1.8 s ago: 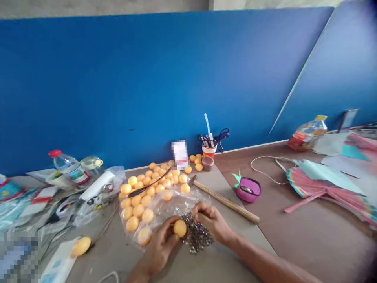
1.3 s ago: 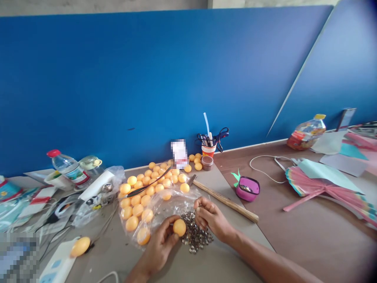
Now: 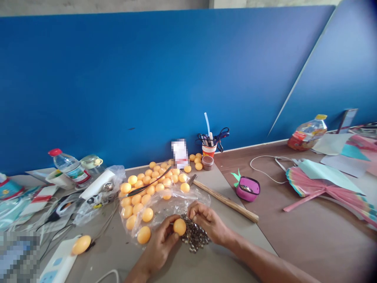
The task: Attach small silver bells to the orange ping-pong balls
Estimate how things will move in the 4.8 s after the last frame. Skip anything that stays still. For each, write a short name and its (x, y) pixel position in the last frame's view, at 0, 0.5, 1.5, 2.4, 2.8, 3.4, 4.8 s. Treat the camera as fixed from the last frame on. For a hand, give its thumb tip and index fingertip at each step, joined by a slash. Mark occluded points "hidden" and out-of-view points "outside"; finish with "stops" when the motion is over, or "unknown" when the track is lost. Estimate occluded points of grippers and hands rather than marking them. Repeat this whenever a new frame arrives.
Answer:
right hand: (193, 216)/(193, 221) (193, 213)/(194, 218) (188, 230)/(185, 234) (191, 231)/(188, 232) stops

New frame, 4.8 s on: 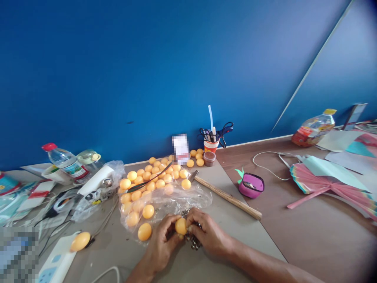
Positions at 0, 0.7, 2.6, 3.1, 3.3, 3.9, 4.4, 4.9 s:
small silver bell: hidden hidden (177, 221) (177, 222) (177, 222) (179, 226) (182, 228) (183, 229)
small silver bell: hidden hidden hidden hidden (193, 217) (192, 220) (188, 229) (187, 228)
left hand: (184, 233)/(184, 221) (185, 234)/(186, 220) (180, 227)/(180, 213) (181, 228)/(181, 213) (181, 228)/(181, 213) (183, 231)/(183, 215) (183, 233)/(180, 214) (185, 234)/(183, 217)

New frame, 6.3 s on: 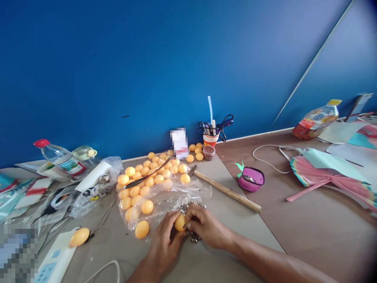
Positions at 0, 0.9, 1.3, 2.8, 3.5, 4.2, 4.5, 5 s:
left hand: (181, 228)/(183, 214) (182, 227)/(182, 213) (179, 224)/(177, 210) (179, 223)/(177, 211) (181, 224)/(179, 212) stops
right hand: (191, 227)/(189, 226) (188, 224)/(188, 220) (196, 206)/(193, 207) (186, 221)/(186, 220) (187, 225)/(186, 223) (189, 226)/(187, 225) stops

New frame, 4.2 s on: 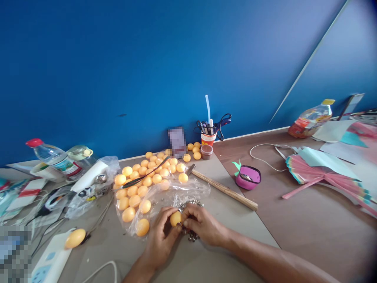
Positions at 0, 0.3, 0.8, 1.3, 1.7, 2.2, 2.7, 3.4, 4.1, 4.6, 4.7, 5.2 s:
right hand: (187, 225)/(184, 224) (187, 225)/(185, 224) (188, 226)/(186, 225) (188, 226)/(186, 224) (188, 226)/(187, 222) (190, 214)/(189, 214) (192, 210)/(191, 214) (189, 209)/(190, 215) (189, 213)/(185, 217) (185, 220)/(185, 218) (184, 221)/(185, 220) (185, 214)/(187, 215)

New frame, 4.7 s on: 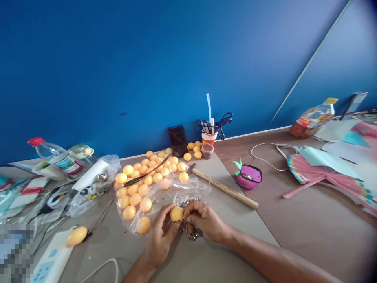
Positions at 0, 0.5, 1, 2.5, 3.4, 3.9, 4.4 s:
left hand: (178, 221)/(176, 207) (176, 217)/(175, 206) (176, 218)/(176, 206) (180, 222)/(179, 211) (180, 222)/(179, 211) (181, 221)/(180, 211) (171, 216)/(172, 202)
right hand: (185, 219)/(186, 218) (186, 213)/(188, 214) (186, 213)/(188, 215) (187, 223)/(185, 221) (188, 222)/(186, 219) (187, 223)/(186, 218) (194, 205)/(191, 210)

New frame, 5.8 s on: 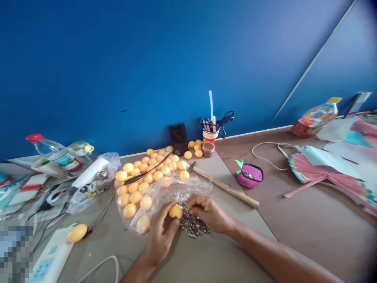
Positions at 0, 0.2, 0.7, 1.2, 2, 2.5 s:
small silver bell: (190, 212) (185, 218) (183, 220) (183, 220) hidden hidden
right hand: (191, 213)/(189, 213) (185, 219)/(184, 217) (188, 221)/(186, 221) stops

